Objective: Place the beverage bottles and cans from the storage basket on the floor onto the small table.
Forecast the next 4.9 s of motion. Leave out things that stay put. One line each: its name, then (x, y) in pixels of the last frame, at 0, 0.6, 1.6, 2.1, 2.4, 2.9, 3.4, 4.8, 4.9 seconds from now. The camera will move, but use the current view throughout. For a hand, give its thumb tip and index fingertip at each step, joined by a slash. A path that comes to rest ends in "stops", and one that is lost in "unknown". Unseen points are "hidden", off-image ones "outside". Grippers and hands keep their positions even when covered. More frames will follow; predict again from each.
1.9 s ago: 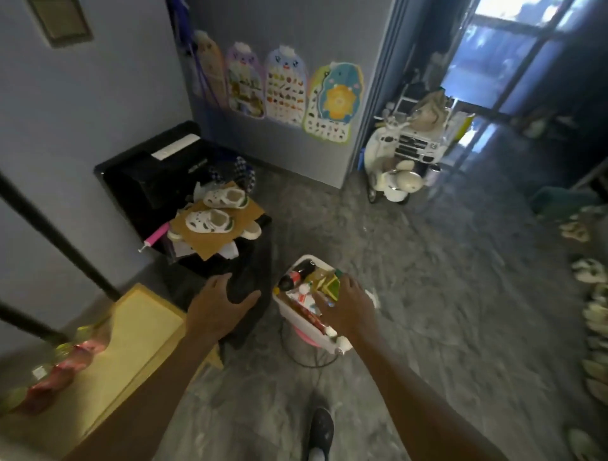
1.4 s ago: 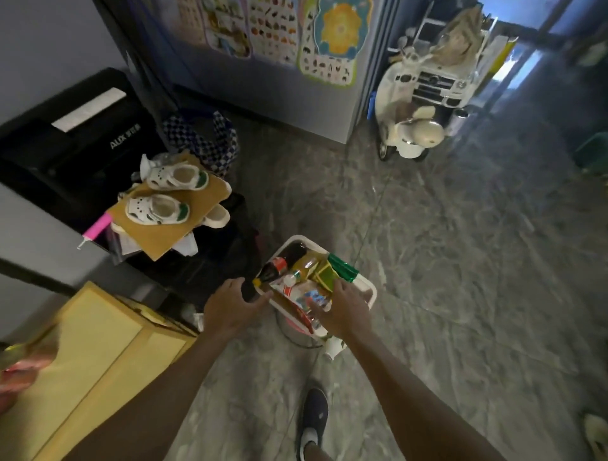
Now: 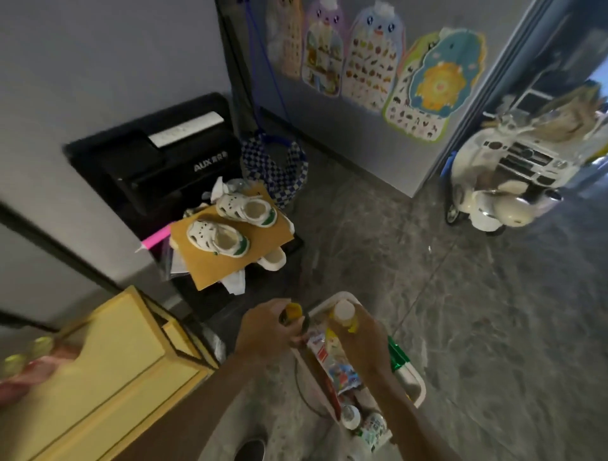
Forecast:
cola bottle with yellow cap: (295, 317) (5, 403) (53, 318) stops
yellow drink bottle with white cap: (342, 321) (128, 332) (102, 304) (93, 304) stops
small white bottle with green label: (372, 430) (372, 430) (372, 430) (372, 430) (372, 430) (372, 430) (372, 430) (374, 432) (385, 427)
left hand: (306, 316)/(293, 298) outside (38, 304)/(26, 310) (39, 306)/(23, 310) outside outside (222, 377)/(191, 314) (358, 425)/(352, 402) (366, 421)/(358, 396)
right hand: (334, 314)/(339, 319) (79, 319)/(122, 304) (66, 308)/(79, 295) (36, 308)/(71, 294) (22, 282)/(58, 244) (49, 281)/(118, 228) (338, 398)/(391, 358) (365, 435)/(375, 416) (377, 422)/(383, 410)

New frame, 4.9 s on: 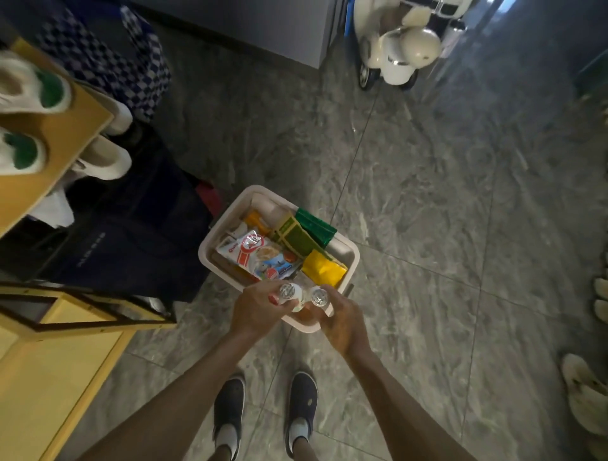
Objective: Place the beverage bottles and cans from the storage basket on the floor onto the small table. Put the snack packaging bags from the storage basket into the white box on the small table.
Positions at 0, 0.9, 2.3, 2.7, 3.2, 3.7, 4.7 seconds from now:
small white foil-capped bottle: (289, 295) hidden outside outside outside stops
small white bottle with green label: (320, 300) outside outside outside outside stops
left hand: (300, 303)/(289, 284) outside outside outside outside unknown
right hand: (309, 300)/(316, 286) outside outside outside outside unknown

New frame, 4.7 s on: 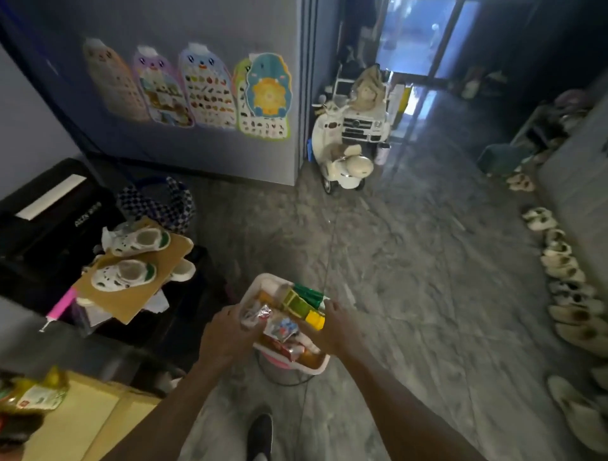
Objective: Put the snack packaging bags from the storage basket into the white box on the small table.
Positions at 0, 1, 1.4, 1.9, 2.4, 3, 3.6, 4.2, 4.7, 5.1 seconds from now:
Oishi snack bag: (273, 324) (273, 322) (271, 315) (242, 262) (136, 251) outside outside outside outside outside
green and tan snack bag: (296, 304) (291, 307) (291, 305) (281, 246) (202, 203) outside outside outside outside outside
left hand: (269, 318)/(244, 307) (281, 312)/(247, 323) (275, 315)/(254, 308) (247, 261)/(222, 251) (132, 258)/(89, 243) unknown
right hand: (297, 319)/(320, 303) (299, 320)/(304, 315) (300, 310)/(300, 310) (287, 245)/(290, 247) (204, 200)/(215, 196) outside outside outside outside outside

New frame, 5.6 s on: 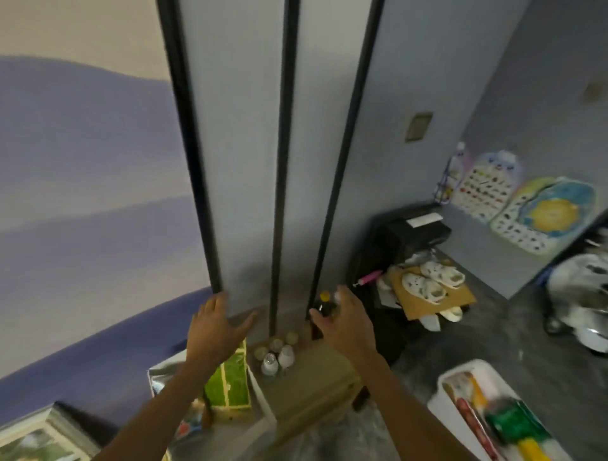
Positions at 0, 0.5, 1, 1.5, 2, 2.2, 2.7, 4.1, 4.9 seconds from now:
long red snack pack: (475, 423) (475, 423) (475, 423) (475, 423) (475, 423) (475, 423) (496, 414) (427, 362) (200, 403)
yellow and white snack pouch: (532, 451) (532, 451) (532, 451) (532, 451) (532, 451) (532, 451) (527, 449) (471, 335) (251, 361)
left hand: (258, 310)/(231, 292) (466, 368)/(423, 324) outside/(561, 395) (563, 420)/(515, 392) (528, 427)/(482, 408) (508, 436)/(469, 420) (502, 421)/(484, 393) (402, 367)/(375, 336) (200, 416)/(168, 396)
right hand: (311, 306)/(340, 282) (554, 417)/outside outside outside (528, 458)/(539, 441) outside/(513, 437) outside/(522, 438) (437, 344)/(440, 296) (241, 379)/(236, 336)

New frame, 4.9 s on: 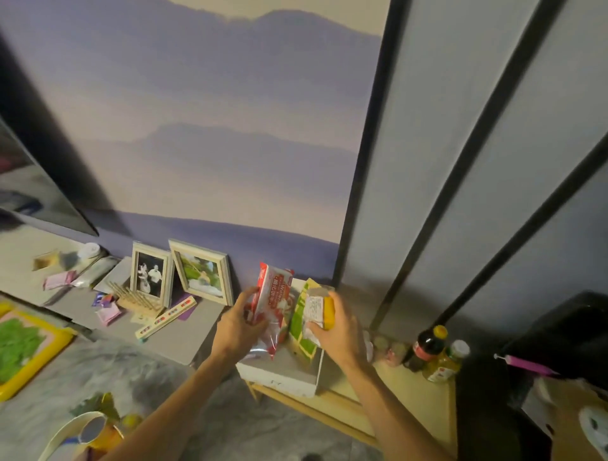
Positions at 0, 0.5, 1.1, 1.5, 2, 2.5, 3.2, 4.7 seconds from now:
long red snack pack: (270, 309) (274, 323) (275, 317) (269, 317) stops
yellow and white snack pouch: (319, 314) (293, 340) (290, 344) (298, 348) stops
left hand: (269, 321)/(260, 290) (275, 331)/(266, 305) (279, 321)/(266, 302) (305, 279)/(290, 251) (461, 412)/(445, 341) outside outside outside
right hand: (308, 324)/(326, 290) (280, 330)/(296, 330) (279, 328)/(306, 312) (328, 290)/(368, 274) outside unknown

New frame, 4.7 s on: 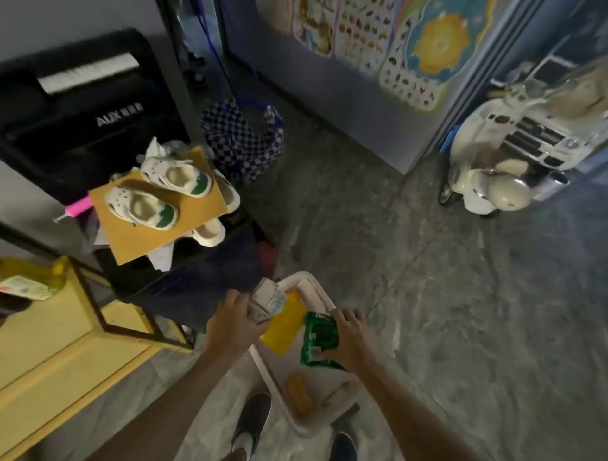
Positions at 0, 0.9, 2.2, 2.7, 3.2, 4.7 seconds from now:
yellow and white snack pouch: (276, 313) outside outside outside outside hidden
shiny green snack bag: (323, 341) outside outside outside outside hidden
left hand: (272, 323)/(252, 301) outside outside outside outside outside/(117, 452)
right hand: (314, 351)/(330, 311) outside outside outside outside outside

